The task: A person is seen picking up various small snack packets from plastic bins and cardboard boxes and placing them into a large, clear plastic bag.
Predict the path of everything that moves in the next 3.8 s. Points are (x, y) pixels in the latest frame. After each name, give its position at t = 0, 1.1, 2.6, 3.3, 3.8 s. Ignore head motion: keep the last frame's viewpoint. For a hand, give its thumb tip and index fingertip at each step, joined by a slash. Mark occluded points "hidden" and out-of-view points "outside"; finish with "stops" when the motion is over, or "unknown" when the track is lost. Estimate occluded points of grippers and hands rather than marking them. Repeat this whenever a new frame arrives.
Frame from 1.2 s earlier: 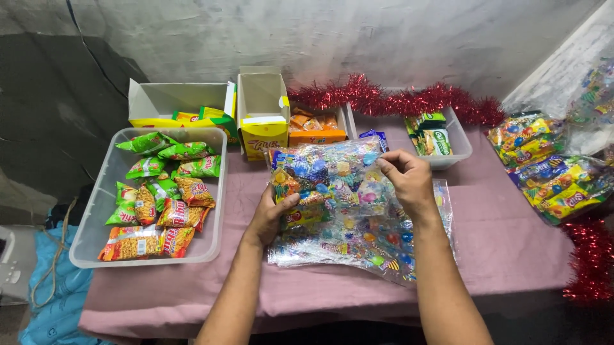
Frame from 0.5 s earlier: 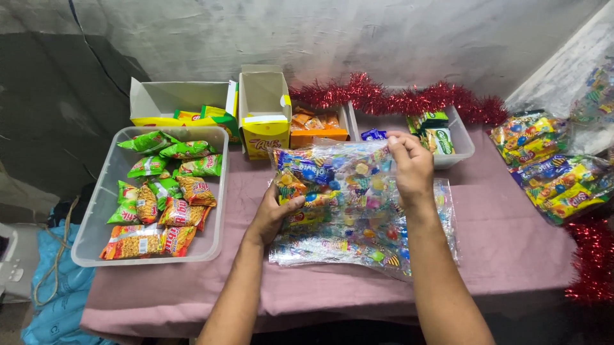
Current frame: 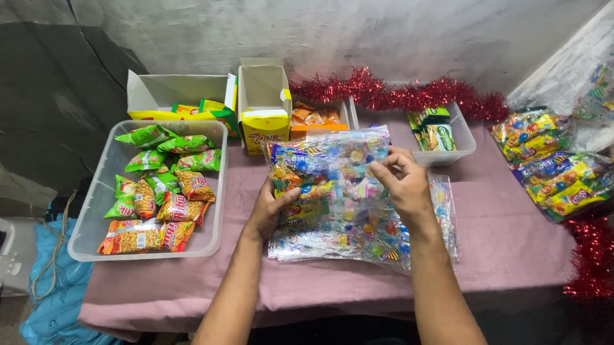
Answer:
left hand: (303, 191)/(294, 173) (292, 184)/(287, 163) (294, 187)/(292, 169) (303, 190)/(297, 176) (301, 190)/(294, 177)
right hand: (372, 165)/(380, 174) (392, 183)/(389, 171) (378, 149)/(383, 144) (394, 137)/(389, 135) (394, 136)/(396, 152)

